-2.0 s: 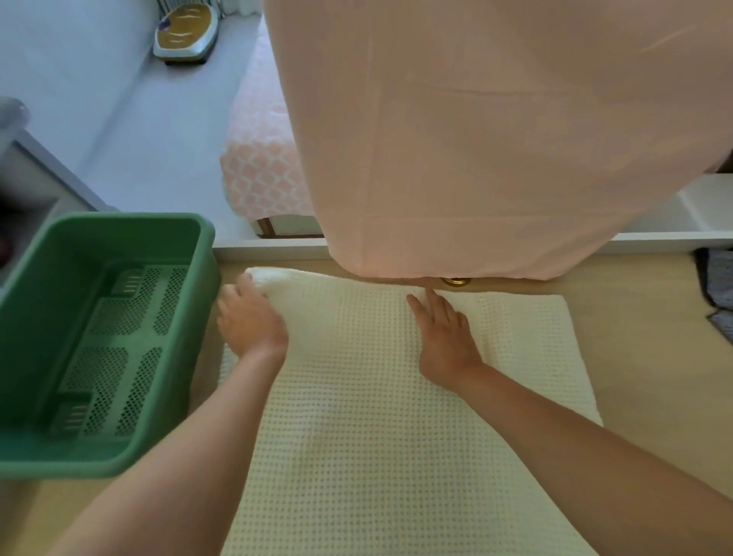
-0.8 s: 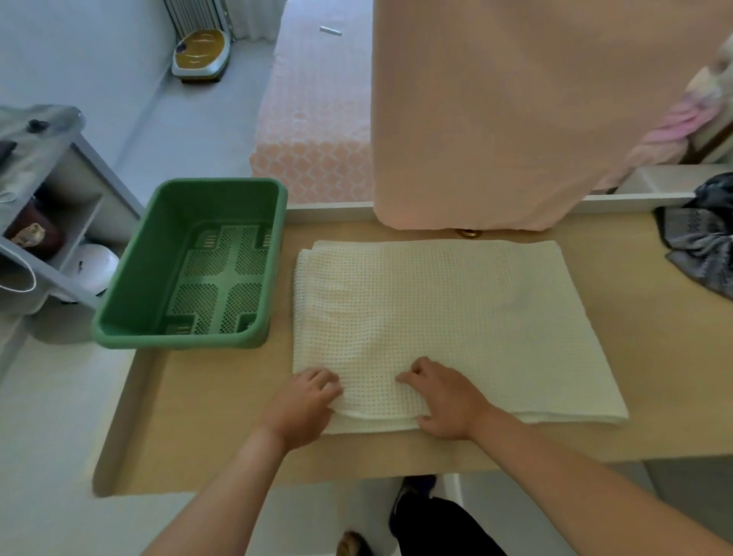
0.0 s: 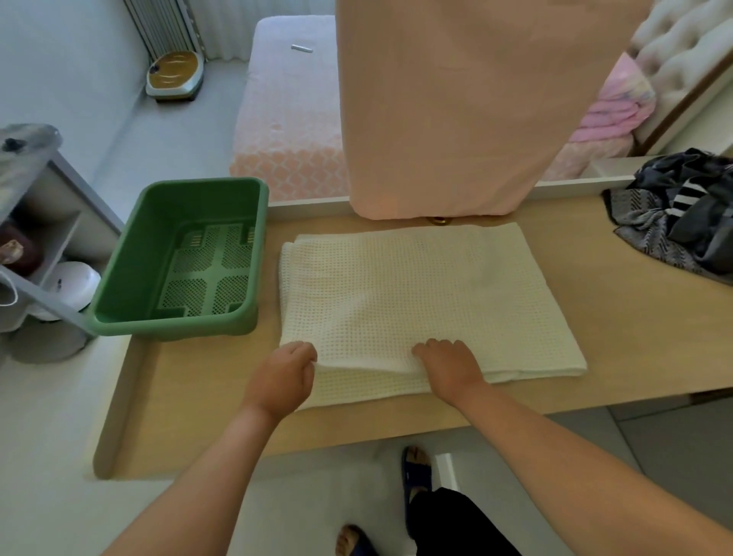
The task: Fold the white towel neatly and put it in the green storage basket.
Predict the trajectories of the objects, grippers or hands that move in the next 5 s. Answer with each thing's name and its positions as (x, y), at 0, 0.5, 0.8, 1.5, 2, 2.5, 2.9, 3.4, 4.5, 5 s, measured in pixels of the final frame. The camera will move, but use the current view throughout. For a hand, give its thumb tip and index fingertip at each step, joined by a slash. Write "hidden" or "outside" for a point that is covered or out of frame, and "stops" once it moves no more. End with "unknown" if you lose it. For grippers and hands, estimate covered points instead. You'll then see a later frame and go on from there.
white waffle-knit towel: (421, 307) (423, 311) (423, 310) (439, 311) (472, 310) (448, 307) (441, 316) (453, 294) (515, 298) (498, 342)
left hand: (304, 360)/(306, 372) (404, 370)/(403, 363) (419, 380)/(427, 374) (496, 368)/(496, 336) (429, 334)/(434, 316) (358, 341)/(360, 337) (294, 326)/(324, 293) (350, 256)/(355, 252) (510, 267)/(495, 244) (465, 286)/(467, 267)
right hand: (434, 366)/(415, 347) (493, 373)/(469, 344) (541, 373)/(518, 356) (571, 359)/(557, 329) (502, 334)/(489, 314) (419, 349)/(424, 320) (329, 404)/(350, 363) (415, 319)/(413, 325) (564, 283)/(559, 274) (538, 293)/(529, 288)

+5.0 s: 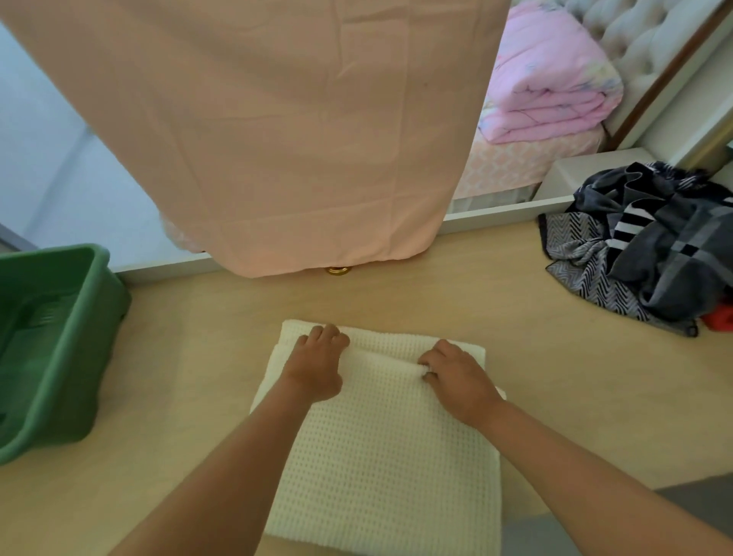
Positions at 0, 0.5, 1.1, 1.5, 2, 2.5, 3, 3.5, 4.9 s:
white waffle-knit towel: (380, 436) (368, 433) (367, 397) (371, 403) (329, 429) (316, 451) (333, 449) (316, 442) (300, 344)
left hand: (336, 369)/(345, 340) (311, 352)/(315, 340) (353, 364)/(350, 329) (356, 448)/(367, 396) (298, 405)/(307, 380) (269, 502)/(277, 465) outside/(298, 538) (245, 486)/(234, 459) (244, 298)/(239, 294)
right hand: (426, 372)/(419, 364) (443, 373)/(438, 367) (398, 347)/(407, 317) (391, 383)/(370, 344) (365, 415)/(373, 381) (371, 474)/(354, 426) outside/(356, 483) (389, 491)/(380, 443) (339, 293)/(348, 284)

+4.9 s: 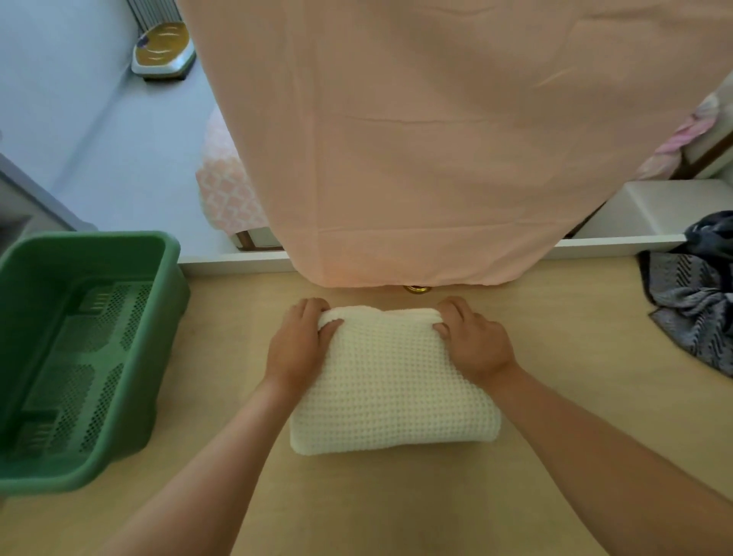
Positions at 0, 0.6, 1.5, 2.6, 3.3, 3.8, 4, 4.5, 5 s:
white waffle-knit towel: (393, 378) (395, 376) (292, 463) (251, 402) (250, 407) (267, 400) (272, 393) (272, 404) (278, 404)
left hand: (336, 320)/(326, 313) (404, 379)/(392, 323) (262, 423)/(232, 456) (219, 498)/(249, 397) (217, 467)/(216, 460) (231, 434)/(224, 434) (232, 433)/(203, 416) (235, 374)/(207, 360) (261, 389)/(237, 365)
right hand: (437, 324)/(443, 313) (422, 363)/(416, 341) (309, 438)/(311, 383) (257, 385)/(282, 339) (280, 498)/(255, 421) (275, 504)/(272, 412) (297, 487)/(283, 409) (291, 394)/(311, 356) (301, 401)/(317, 358)

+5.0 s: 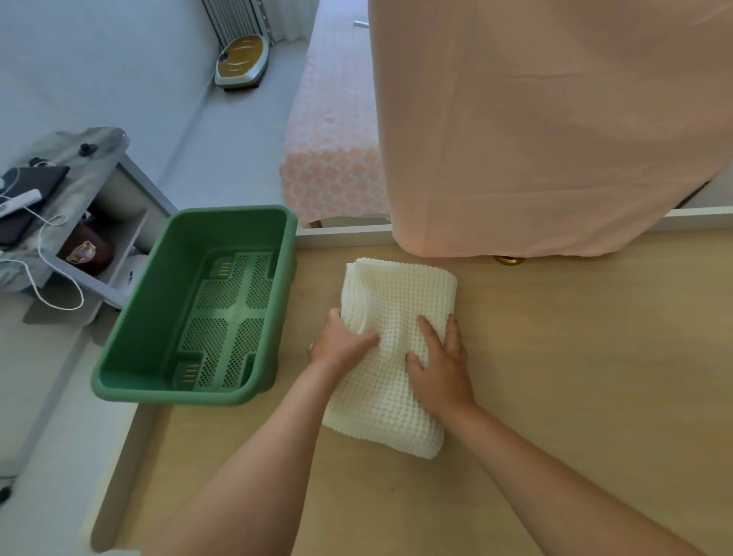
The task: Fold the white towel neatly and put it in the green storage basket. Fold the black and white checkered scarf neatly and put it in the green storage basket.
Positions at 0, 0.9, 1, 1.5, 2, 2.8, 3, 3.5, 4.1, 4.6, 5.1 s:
white waffle-knit towel: (392, 353) (189, 264) (162, 276) (213, 316) (232, 304) stops
left hand: (378, 337)/(352, 319) (135, 235)/(99, 180) (114, 247)/(83, 202) (178, 289)/(165, 258) (207, 315)/(209, 283) (191, 356)/(196, 303) (185, 289)/(194, 281) (216, 280)/(209, 251) (312, 273)/(317, 258) outside outside
right hand: (410, 353)/(422, 315) (211, 259)/(213, 199) (170, 266)/(170, 209) (224, 304)/(237, 264) (214, 302)/(228, 266) (185, 358)/(206, 295) (206, 298)/(210, 264) (234, 291)/(239, 250) (346, 293)/(347, 271) outside outside

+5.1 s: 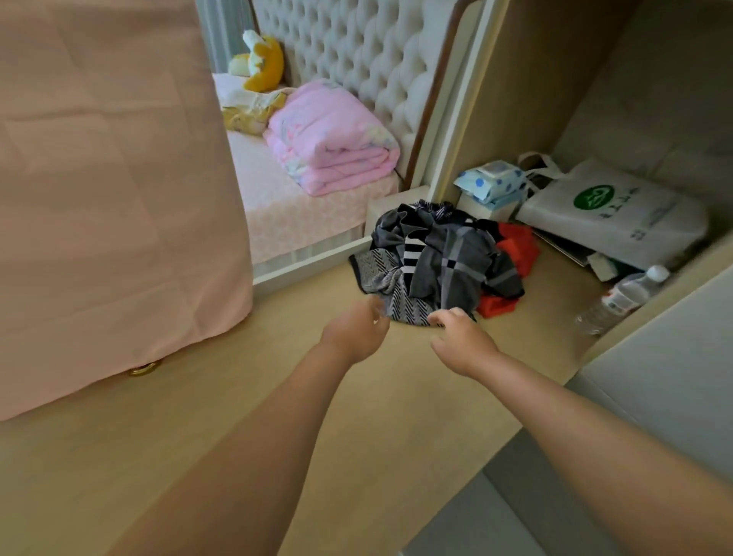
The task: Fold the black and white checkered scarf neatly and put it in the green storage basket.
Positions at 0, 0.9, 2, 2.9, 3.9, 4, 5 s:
black, grey and white checkered scarf: (447, 261) (443, 273) (344, 387) (391, 371) (289, 409) (265, 421) (350, 411)
left hand: (385, 315)/(381, 303) (451, 266)/(450, 250) (253, 439)/(259, 402) (327, 404)/(338, 382) (178, 478)/(155, 475) (141, 469)/(102, 490) (313, 410)/(313, 388)
right hand: (434, 336)/(428, 318) (461, 261)/(454, 255) (351, 411)/(339, 411) (379, 425)/(351, 364) (273, 388)/(274, 401) (246, 387)/(242, 402) (362, 340)/(340, 350)

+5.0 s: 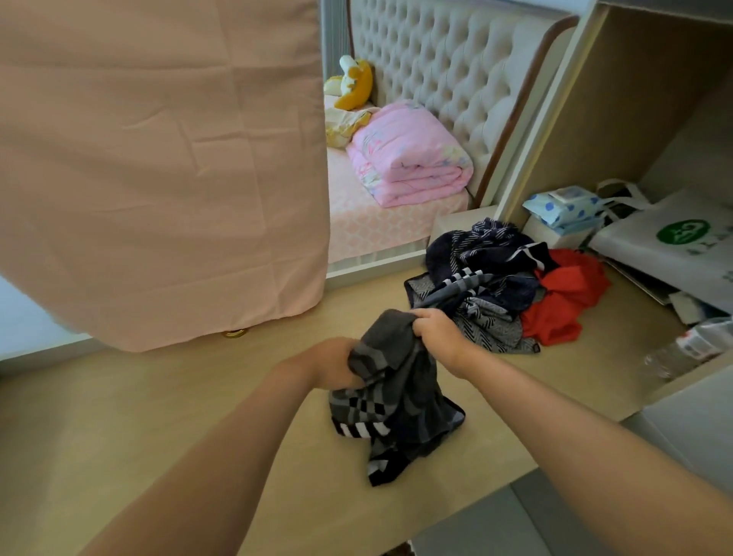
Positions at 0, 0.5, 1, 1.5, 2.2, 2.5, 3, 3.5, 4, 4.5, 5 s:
black, grey and white checkered scarf: (395, 395) (361, 381) (370, 397) (399, 389) (393, 385) (390, 398) (398, 390) (398, 390) (373, 398) (305, 409) (299, 428)
navy and grey herringbone scarf: (493, 292) (493, 292) (493, 292) (493, 292) (493, 292) (470, 287) (478, 280) stops
left hand: (366, 383)/(368, 366) (289, 329)/(289, 341) (345, 345)/(353, 348) (432, 311)/(431, 296) (389, 281)/(386, 293) (394, 313)/(395, 300) (462, 314)/(461, 289) (420, 295)/(425, 288) (332, 344)/(339, 343) (181, 364)/(179, 360) (250, 415)/(236, 394)
right hand: (414, 331)/(394, 336) (368, 342)/(394, 363) (425, 354)/(412, 355) (460, 315)/(446, 287) (421, 307)/(418, 308) (444, 324)/(430, 313) (479, 309)/(469, 292) (448, 298)/(439, 292) (368, 335)/(361, 335) (301, 363)/(293, 337) (321, 409)/(309, 370)

